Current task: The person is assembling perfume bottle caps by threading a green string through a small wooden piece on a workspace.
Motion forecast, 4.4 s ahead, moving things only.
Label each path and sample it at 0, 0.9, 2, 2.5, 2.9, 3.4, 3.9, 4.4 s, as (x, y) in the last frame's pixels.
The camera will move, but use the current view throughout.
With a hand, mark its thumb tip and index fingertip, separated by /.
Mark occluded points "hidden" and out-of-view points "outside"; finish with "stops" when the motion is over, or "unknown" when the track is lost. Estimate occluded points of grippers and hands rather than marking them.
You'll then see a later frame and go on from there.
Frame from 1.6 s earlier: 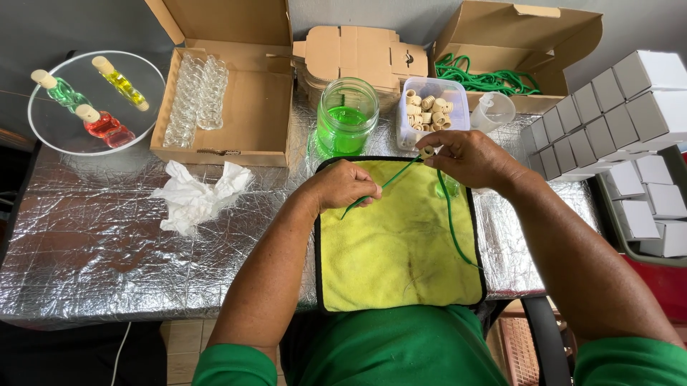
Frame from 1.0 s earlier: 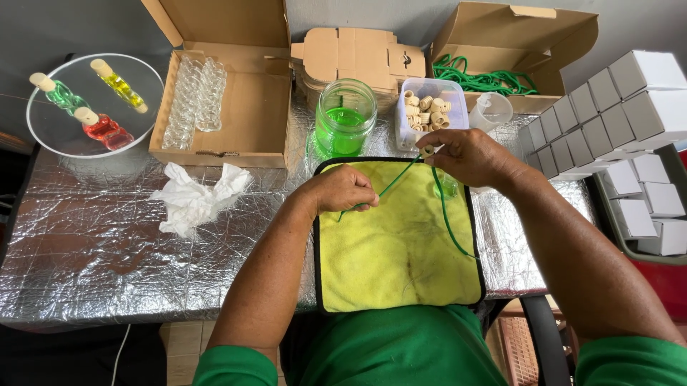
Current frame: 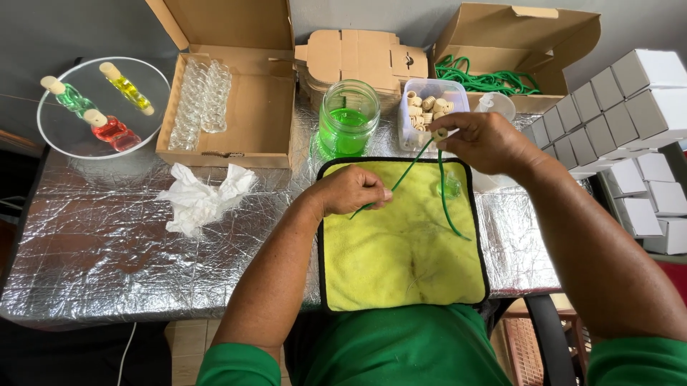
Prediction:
green string: (440, 166) (440, 155) (442, 150) (437, 152) (444, 146) (439, 147) (441, 139) (442, 148)
wooden bottle cap: (440, 134) (447, 112) (466, 94) (463, 99) (473, 84) (472, 82) (472, 81) (470, 94)
left hand: (387, 194)/(385, 200) (406, 185)/(406, 189) (405, 178)/(417, 178) (401, 186)/(399, 196) (415, 182)/(422, 186) (412, 179)/(408, 188) (416, 177)/(420, 185) (419, 189)/(417, 196)
right hand: (449, 147)/(436, 127) (452, 127)/(442, 107) (467, 103)/(456, 90) (466, 110)/(454, 96) (474, 96)/(464, 79) (478, 93)/(464, 74) (472, 93)/(462, 74) (469, 106)/(463, 87)

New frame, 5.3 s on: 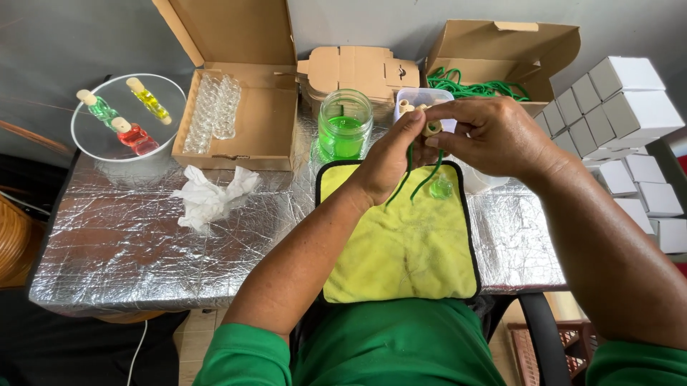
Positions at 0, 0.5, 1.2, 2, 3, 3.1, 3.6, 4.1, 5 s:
green string: (421, 172) (399, 194) (399, 200) (401, 212) (393, 225) (395, 228) (436, 147) (446, 137) (479, 214)
wooden bottle cap: (433, 128) (424, 146) (428, 161) (433, 159) (431, 145) (431, 145) (458, 113) (475, 69) (488, 186)
clear plastic cup: (483, 179) (483, 179) (484, 176) (499, 152) stops
left hand: (416, 112)/(446, 112) (414, 138)/(434, 154) (419, 153)/(432, 164) (424, 152)/(431, 172) (417, 138)/(428, 160) (414, 139)/(426, 158) (425, 151)/(440, 165) (432, 159)/(450, 168) (451, 189)/(435, 176)
right hand: (431, 138)/(421, 112) (476, 183)/(478, 160) (492, 190)/(488, 188) (427, 171)/(421, 144) (421, 158)/(424, 136) (421, 158)/(424, 137) (450, 114)/(450, 103) (471, 67)/(467, 56) (489, 185)/(487, 164)

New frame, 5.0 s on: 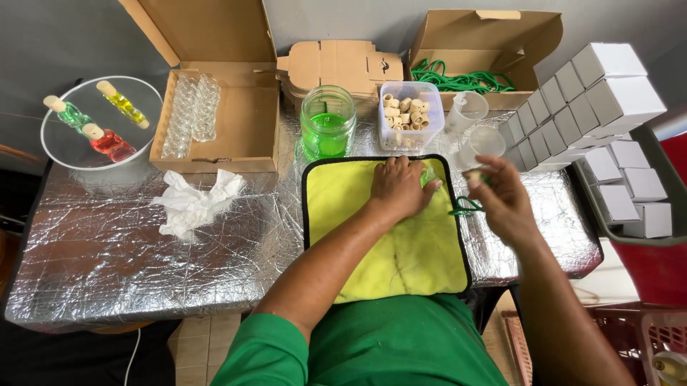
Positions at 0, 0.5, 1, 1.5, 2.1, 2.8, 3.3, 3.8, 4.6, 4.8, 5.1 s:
green string: (466, 207) (453, 204) (428, 205) (421, 181) (431, 187) stops
wooden bottle cap: (473, 178) (454, 181) (420, 170) (405, 185) (391, 181) (395, 187) (396, 191) stops
small glass bottle of green perfume: (427, 177) (432, 190) (405, 180) (387, 186) (386, 183) (387, 190) (388, 194) stops
left hand: (437, 182)/(421, 170) (434, 199)/(432, 183) (413, 190)/(406, 175) (395, 189)/(384, 184) (408, 180)/(403, 173) (408, 197)/(403, 182) (402, 201)/(401, 184) stops
right hand: (475, 177)/(472, 156) (452, 184)/(457, 162) (424, 169)/(421, 154) (413, 186)/(410, 176) (417, 129)/(415, 120) (411, 146)/(421, 138) (409, 148)/(418, 139) (407, 149)/(418, 140) (407, 149)/(417, 139) (409, 155)/(417, 140) (415, 156)/(421, 139)

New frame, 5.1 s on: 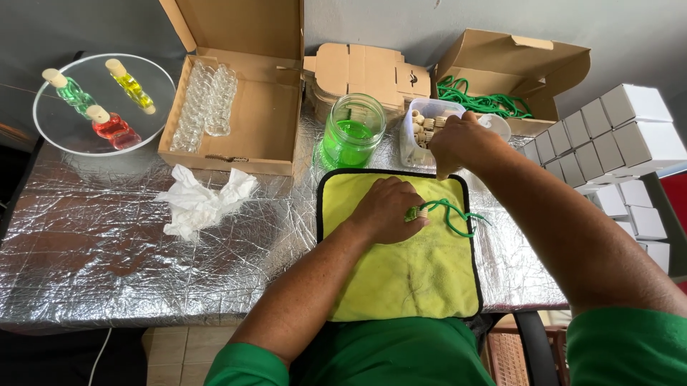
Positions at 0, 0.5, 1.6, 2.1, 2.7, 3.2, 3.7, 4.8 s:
green string: (451, 213) (450, 214) (451, 210) (450, 208) (427, 198) (443, 205) (429, 207) (430, 221)
wooden bottle cap: (423, 211) (423, 213) (423, 206) (421, 200) (425, 199) (428, 198) (405, 178) (380, 208)
small glass bottle of green perfume: (412, 214) (412, 216) (411, 209) (408, 205) (408, 195) (415, 203) (421, 211) (421, 211)
left hand: (422, 223)/(422, 208) (423, 226)/(423, 209) (422, 216)/(419, 202) (428, 209)/(419, 197) (416, 192)/(421, 184) (439, 214)/(443, 186) (403, 188)/(418, 171) (442, 261)/(438, 252)
right hand: (438, 177)/(444, 160) (440, 176)/(444, 159) (438, 160)/(438, 151) (448, 176)/(440, 169) (421, 219)/(417, 220) (440, 206)/(434, 209) (460, 240)/(450, 246) (434, 267)/(441, 257)

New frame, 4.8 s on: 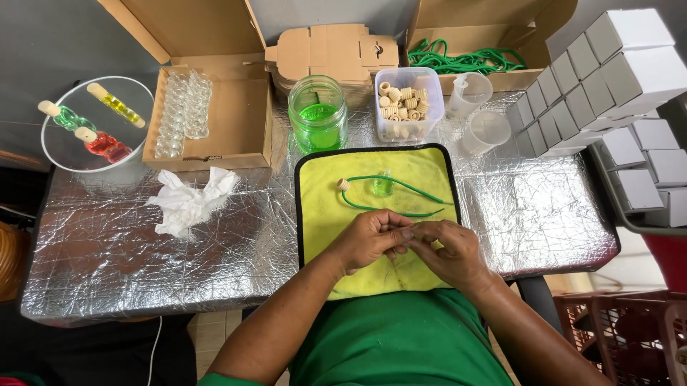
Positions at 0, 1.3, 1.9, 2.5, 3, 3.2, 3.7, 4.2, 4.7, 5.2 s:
green string: (399, 193) (399, 190) (377, 179) (379, 178) (376, 176) (375, 177) (375, 176) (391, 213) stops
small wooden bead: (409, 235) (408, 228) hidden hidden hidden hidden hidden (388, 180) stops
left hand: (412, 232)/(412, 223) (414, 230)/(415, 218) (404, 203)/(410, 193) (397, 194)/(398, 197) (392, 189)/(394, 195) (392, 192)/(394, 196) (394, 200)/(396, 198) (376, 177)/(383, 169) stops
right hand: (404, 238)/(408, 228) (443, 206)/(446, 202) (412, 201)/(403, 196) (403, 190)/(401, 187) (392, 195)/(394, 182) (399, 186)/(400, 179) (395, 187)/(397, 173) (398, 188)/(406, 173) (390, 185)/(397, 180) (387, 185)/(386, 178)

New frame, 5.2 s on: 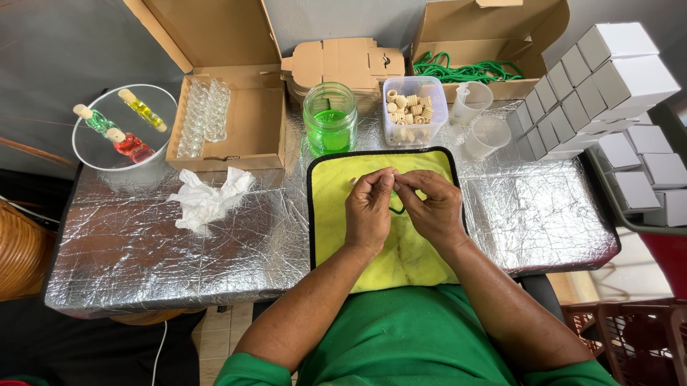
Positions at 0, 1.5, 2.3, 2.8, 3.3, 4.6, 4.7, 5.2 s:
green string: (398, 211) (405, 193) (399, 195) (390, 153) (380, 130) (360, 128) (363, 133) (419, 161)
wooden bottle cap: (353, 181) (353, 181) (364, 173) (372, 167) (414, 153) hidden hidden hidden
small wooden bead: (394, 174) hidden (394, 175) (373, 136) (355, 126) (295, 121) (300, 129) hidden
left hand: (389, 176)/(390, 168) (394, 181)/(393, 194) (389, 169)/(382, 180) (371, 133)/(365, 144) (352, 121)/(346, 132) (288, 116)/(290, 132) (295, 123)/(293, 135) (409, 159)/(414, 163)
right hand: (396, 180)/(395, 174) (397, 194)/(393, 181) (393, 178)/(389, 168) (395, 148)/(390, 141) (397, 137)/(390, 135) (425, 137)/(417, 136) (425, 139)/(416, 133) (410, 177)/(412, 152)

